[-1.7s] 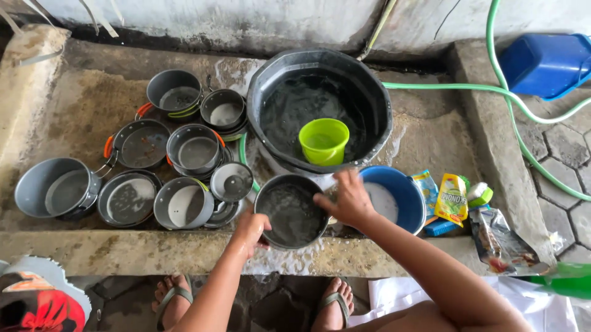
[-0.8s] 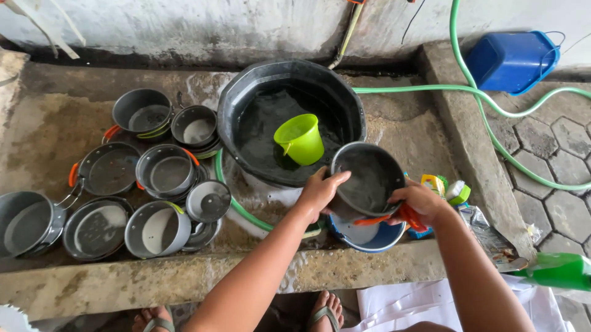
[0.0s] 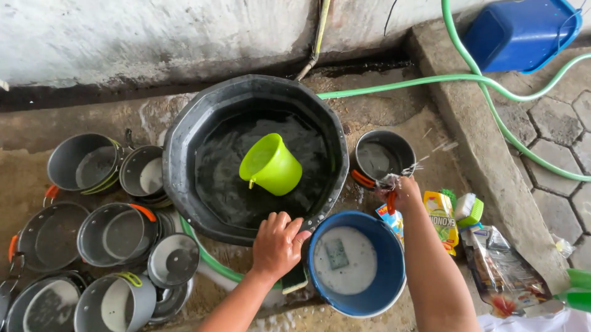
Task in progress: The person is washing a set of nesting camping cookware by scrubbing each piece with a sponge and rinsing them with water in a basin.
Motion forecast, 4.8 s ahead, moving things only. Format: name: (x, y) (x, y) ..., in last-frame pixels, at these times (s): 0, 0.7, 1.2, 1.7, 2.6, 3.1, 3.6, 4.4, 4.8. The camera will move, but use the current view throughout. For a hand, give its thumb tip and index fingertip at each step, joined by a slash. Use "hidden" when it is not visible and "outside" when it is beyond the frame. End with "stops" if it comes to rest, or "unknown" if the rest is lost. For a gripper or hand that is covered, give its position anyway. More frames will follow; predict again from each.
deep grey pot with orange handles: (383, 159) (366, 168) stops
shallow grey pan with orange handles: (54, 237) (54, 237) (54, 237) (60, 230) (156, 269) (243, 292) (251, 288) (250, 270) (248, 267)
small lime green bucket: (271, 164) (271, 164) (271, 164) (267, 152) (275, 184) (265, 206) (251, 227) (267, 207) (269, 201)
left hand: (307, 232)/(300, 222) (234, 226)/(242, 212) (46, 261)/(49, 276) (44, 252)/(36, 258) (121, 280)/(107, 264) (213, 294)/(204, 275) (224, 287)/(219, 282) (237, 278)/(220, 262) (230, 278)/(218, 261)
right hand: (389, 183)/(395, 172) (389, 168)/(403, 160) (260, 176)/(280, 184) (267, 170)/(281, 147) (272, 210)/(285, 188) (275, 237)/(279, 199) (256, 262)/(245, 220) (275, 227)/(264, 192) (278, 223)/(270, 188)

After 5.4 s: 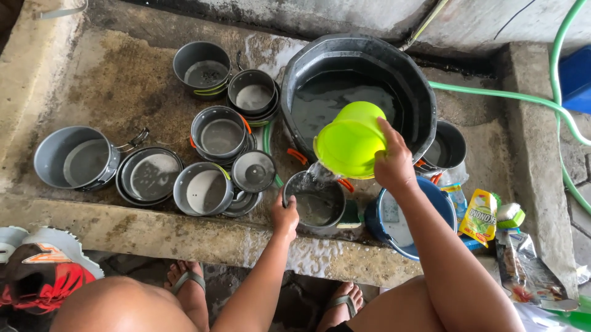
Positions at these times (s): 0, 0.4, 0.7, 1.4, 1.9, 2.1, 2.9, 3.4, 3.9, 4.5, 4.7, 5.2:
shallow grey pan with orange handles: (314, 199) (310, 204) (315, 206) (301, 222) (293, 225) (310, 218) (480, 167) (457, 142) (451, 138) stops
small lime green bucket: (352, 141) (352, 129) (351, 125) (365, 131) stops
left hand: (293, 197)/(285, 188) (293, 203)/(282, 188) (296, 204)/(286, 189) (280, 210)/(276, 197) (274, 201)/(274, 189) (291, 193)/(291, 182) (364, 206)/(359, 195) (321, 223)/(315, 206) (321, 227)/(319, 209) (301, 227)/(298, 213) (291, 229)/(287, 214) (277, 224)/(272, 208)
right hand: (381, 152)/(380, 119) (382, 149)/(377, 113) (382, 146)/(381, 110) (332, 180)/(335, 173) (314, 212)/(326, 197) (341, 200)/(337, 178) (510, 188)/(520, 165) (467, 169)/(477, 156) (462, 156)/(471, 158) (384, 215)/(388, 210) (386, 217)/(392, 197) (412, 213)/(415, 196)

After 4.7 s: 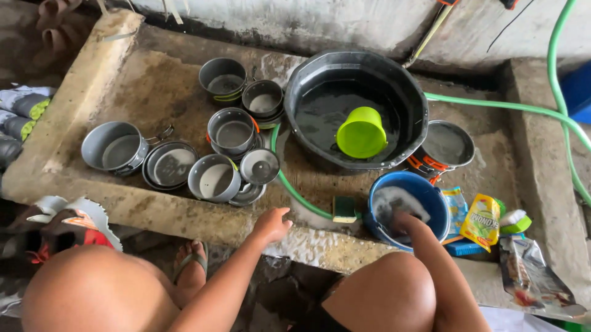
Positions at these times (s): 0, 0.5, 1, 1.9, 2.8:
grey pot with green handles: (214, 178) (214, 178) (210, 175) (170, 161) (170, 164)
left hand: (290, 222)/(288, 210) (278, 217)/(276, 204) (224, 190)/(223, 195) (185, 166)/(183, 166) (250, 178)/(241, 175)
right hand: (388, 224)/(394, 205) (403, 207)/(408, 194) (326, 208)/(328, 204) (313, 223)/(316, 218) (362, 138)/(369, 134)

